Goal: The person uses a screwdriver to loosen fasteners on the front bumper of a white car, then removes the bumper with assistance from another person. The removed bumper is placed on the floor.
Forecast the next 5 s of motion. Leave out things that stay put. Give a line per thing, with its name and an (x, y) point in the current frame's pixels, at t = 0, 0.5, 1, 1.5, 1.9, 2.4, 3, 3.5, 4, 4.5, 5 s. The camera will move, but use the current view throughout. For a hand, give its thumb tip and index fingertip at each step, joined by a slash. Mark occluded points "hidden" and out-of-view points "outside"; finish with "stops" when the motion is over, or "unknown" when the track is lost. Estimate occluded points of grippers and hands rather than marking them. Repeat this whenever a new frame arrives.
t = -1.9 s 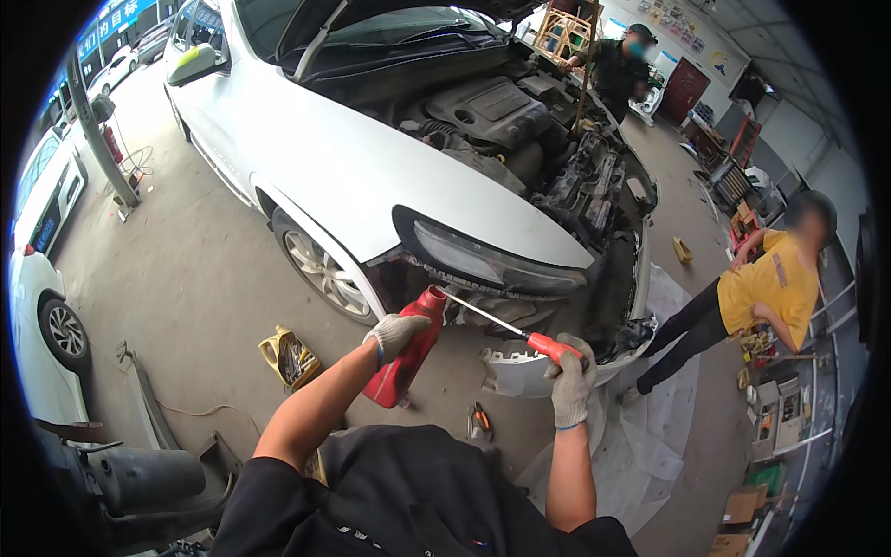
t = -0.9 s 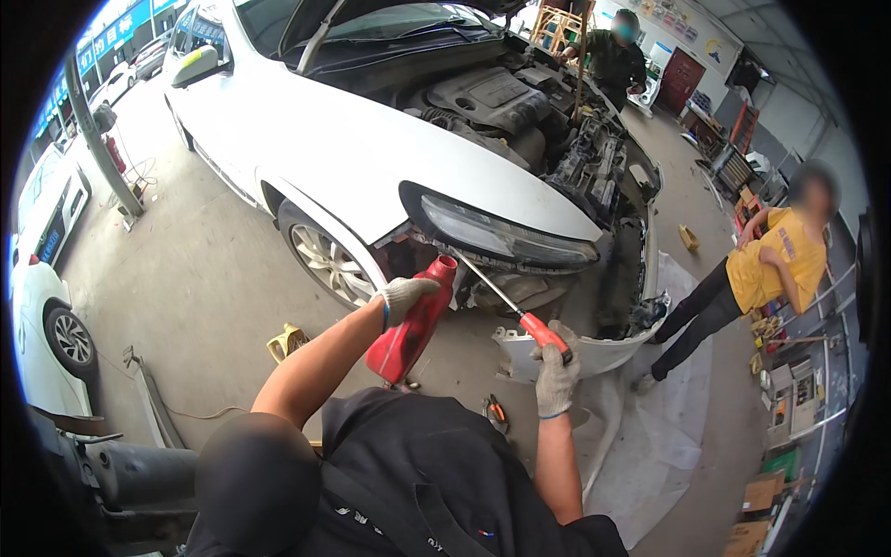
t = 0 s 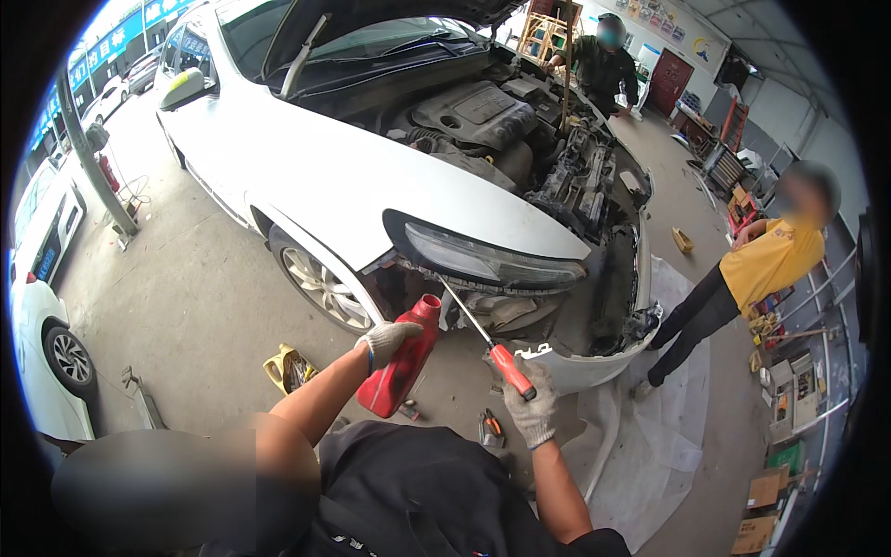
red plastic oil jug: (400, 359) (400, 363) (402, 362) (413, 362) (414, 368) (414, 365) (423, 366) stops
red-handled screwdriver: (494, 348) (496, 347) (517, 359) (525, 356) (528, 361) (538, 365) (551, 363) (545, 364) (544, 365) (552, 367) (573, 368)
left hand: (420, 328)/(419, 335) (419, 339)/(414, 347) (415, 340)/(415, 353) (427, 341)/(426, 351) (430, 348)/(427, 353) (430, 347)/(427, 356) (430, 349)/(428, 354) (422, 347)/(429, 351) stops
right hand: (508, 386)/(518, 360) (513, 384)/(521, 360) (534, 397)/(543, 374) (540, 397)/(551, 375) (542, 401)/(553, 378) (553, 404)/(564, 384) (557, 405)/(571, 384) (543, 404)/(560, 384) (536, 404)/(554, 382) (545, 402)/(560, 383) (561, 403)/(579, 385)

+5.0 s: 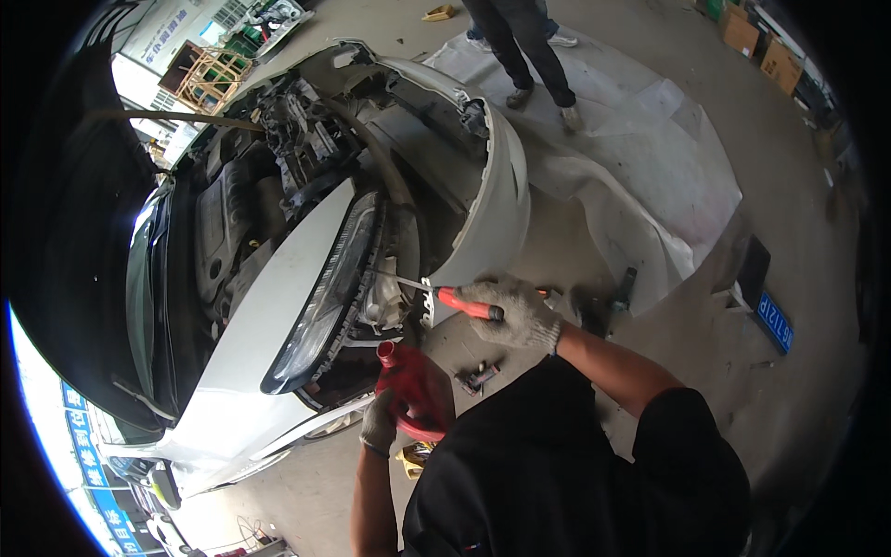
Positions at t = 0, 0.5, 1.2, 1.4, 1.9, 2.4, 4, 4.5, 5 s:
red-handled screwdriver: (439, 292) (438, 283) (439, 287) (438, 287) (451, 257) (442, 251) (441, 255) (442, 257) (448, 305)
left hand: (387, 393)/(397, 380) (383, 396)/(391, 382) (389, 397)/(396, 383) (390, 397)/(397, 384) (389, 401)/(394, 388) (391, 399)/(398, 394) (396, 406)/(401, 393) (396, 405)/(402, 394) (403, 405)/(409, 399)
right hand: (477, 317)/(460, 295) (468, 312)/(453, 285) (471, 315)/(455, 289) (472, 314)/(455, 289) (478, 287)/(464, 262) (463, 283)/(453, 256) (465, 291)/(454, 264) (469, 286)/(456, 262) (484, 309)/(467, 287)

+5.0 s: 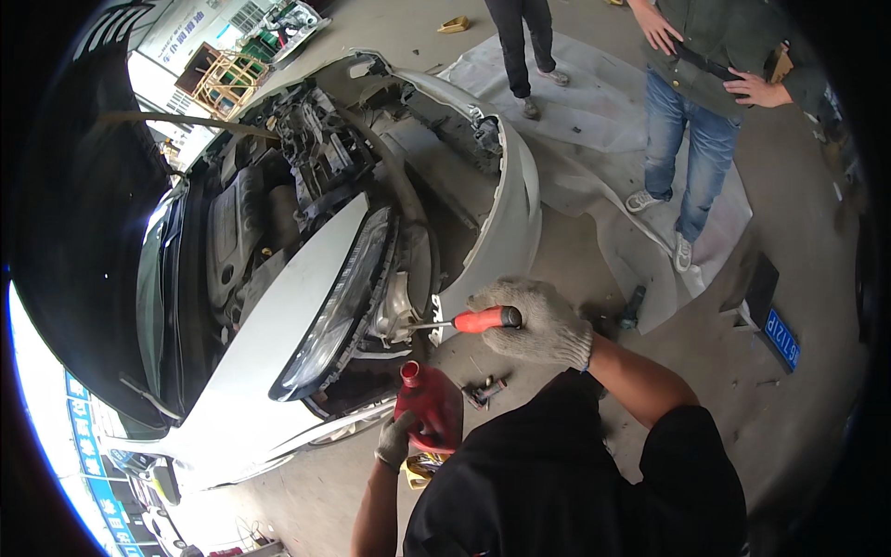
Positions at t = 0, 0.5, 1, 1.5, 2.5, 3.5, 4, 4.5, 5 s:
red plastic oil jug: (429, 409) (431, 411) (425, 424) (434, 422) (447, 418) (464, 407) (587, 405) (662, 453) (630, 523)
red-handled screwdriver: (458, 323) (451, 365) (448, 382) (447, 371) (459, 379) (516, 367) (619, 362) (684, 428) (658, 512)
left hand: (409, 415)/(415, 409) (428, 418)/(432, 411) (454, 422)/(452, 419) (455, 419)/(454, 423) (463, 427)/(460, 424) (502, 419)/(491, 412) (535, 458)/(539, 432) (424, 435)/(419, 428) (456, 419)/(450, 422)
right hand: (493, 329)/(477, 306) (482, 359)/(471, 338) (459, 378)/(458, 362) (452, 360)/(455, 344) (461, 376)/(472, 362) (506, 394)/(498, 418) (594, 402)/(583, 390) (662, 445)/(652, 441) (633, 522)/(624, 519)

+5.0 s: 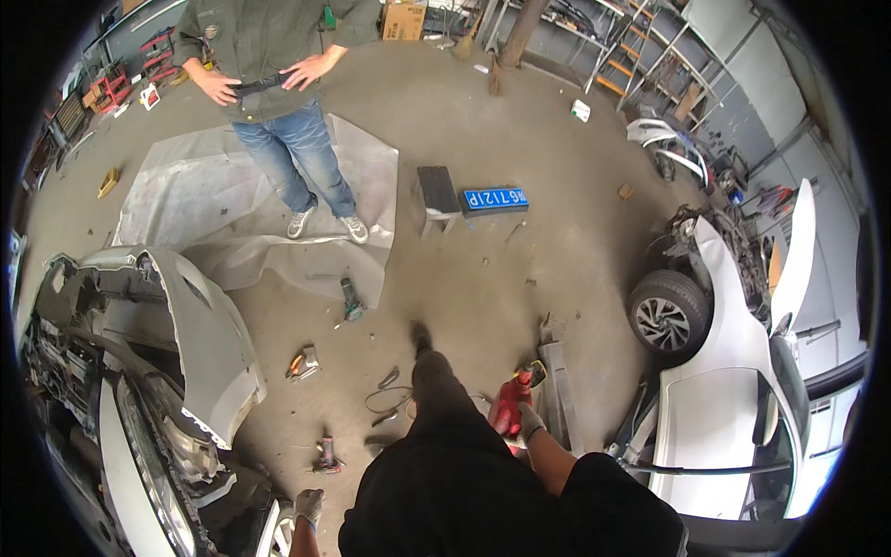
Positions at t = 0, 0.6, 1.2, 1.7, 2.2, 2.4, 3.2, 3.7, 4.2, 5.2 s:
red plastic oil jug: (510, 408) (518, 326) (514, 303) stops
red-handled screwdriver: (523, 379) (524, 314) (525, 308) (524, 306) hidden hidden hidden hidden hidden hidden
white front bumper: (145, 276) (145, 276) (145, 276) (145, 276) (145, 276) (145, 276) (145, 276) (145, 276) (145, 276) (125, 263)
left hand: (319, 492)/(321, 498) (370, 468)/(368, 479) (392, 447)/(376, 469) (410, 423)/(402, 441) (385, 382)/(387, 393) (372, 368)/(377, 379) (339, 298)/(348, 313) (288, 295)/(299, 306) (137, 257)/(128, 268) (139, 287)/(155, 291)
right hand: (518, 404)/(513, 410) (523, 338)/(517, 344) (520, 328)/(518, 333) (510, 338)/(512, 340) (488, 243)/(489, 244) (460, 233)/(462, 237) (362, 176)/(363, 177) (304, 174)/(307, 174) (270, 160)/(273, 163) (149, 203)/(152, 205)

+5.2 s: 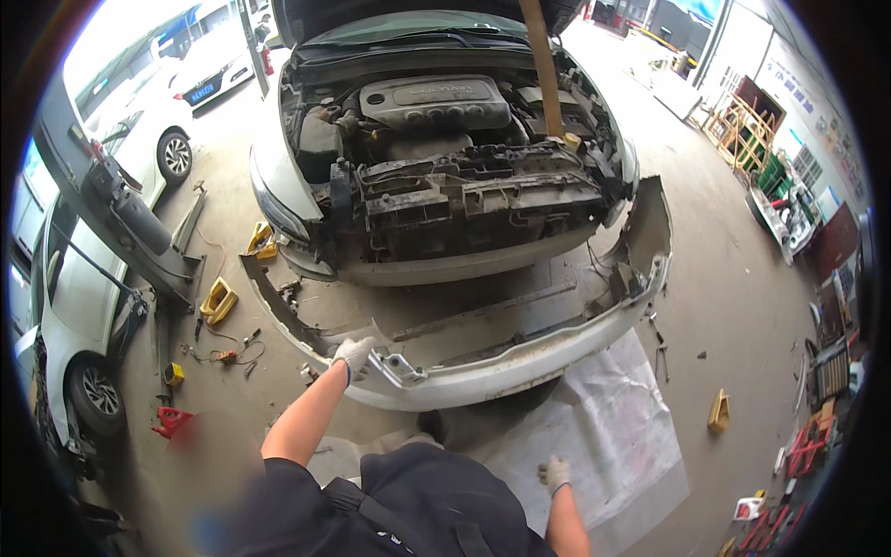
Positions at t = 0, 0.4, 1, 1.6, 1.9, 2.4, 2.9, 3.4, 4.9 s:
white front bumper: (512, 370) (508, 377) (523, 367) (523, 395) (510, 398) (513, 398) (507, 378) (502, 371) (509, 394)
left hand: (374, 342)/(368, 353) (377, 354)/(358, 360) (347, 361)/(331, 367) (430, 383)/(418, 378) (403, 378)/(394, 373) (387, 388)/(381, 389) (364, 360)/(357, 358) (374, 365)/(360, 350) (415, 350)/(409, 353)
right hand: (551, 458)/(549, 458) (569, 450)/(566, 452) (600, 363)/(602, 368) (574, 359)/(579, 356) (588, 342)/(586, 325) (586, 345)/(588, 340) (578, 330)/(580, 321) (559, 328)/(561, 323) (566, 327)/(572, 325)

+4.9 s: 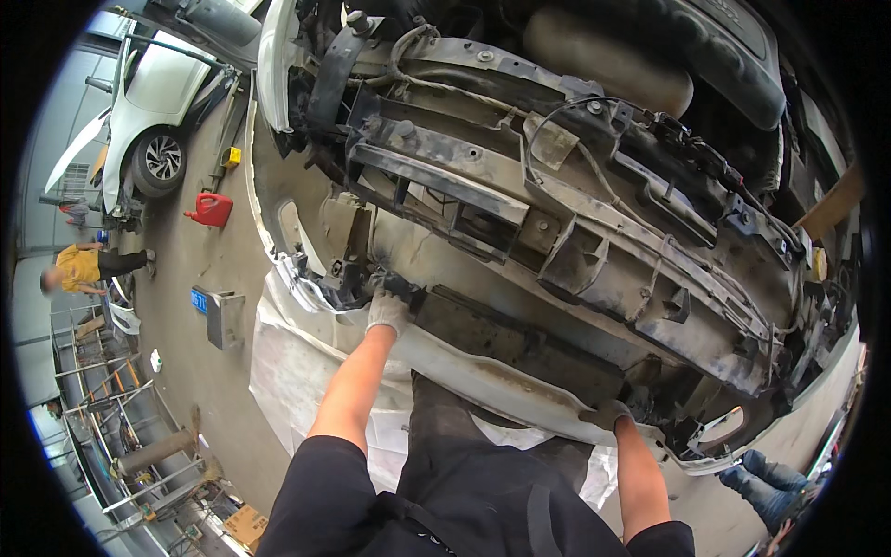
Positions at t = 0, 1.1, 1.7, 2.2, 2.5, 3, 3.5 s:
white front bumper: (494, 386) (491, 381) (519, 390) (510, 387) (504, 386) (483, 380) (460, 373)
left hand: (408, 307)/(403, 300) (367, 291)/(367, 281) (364, 289)/(368, 277) (358, 285)/(358, 270) (394, 303)/(392, 291) (405, 315)/(392, 301) (418, 296)/(406, 281)
right hand: (579, 418)/(594, 412) (575, 411)/(591, 400) (669, 440)/(690, 425) (668, 419)/(677, 402) (679, 435)/(684, 431) (511, 337)/(519, 319) (379, 272)/(383, 261)

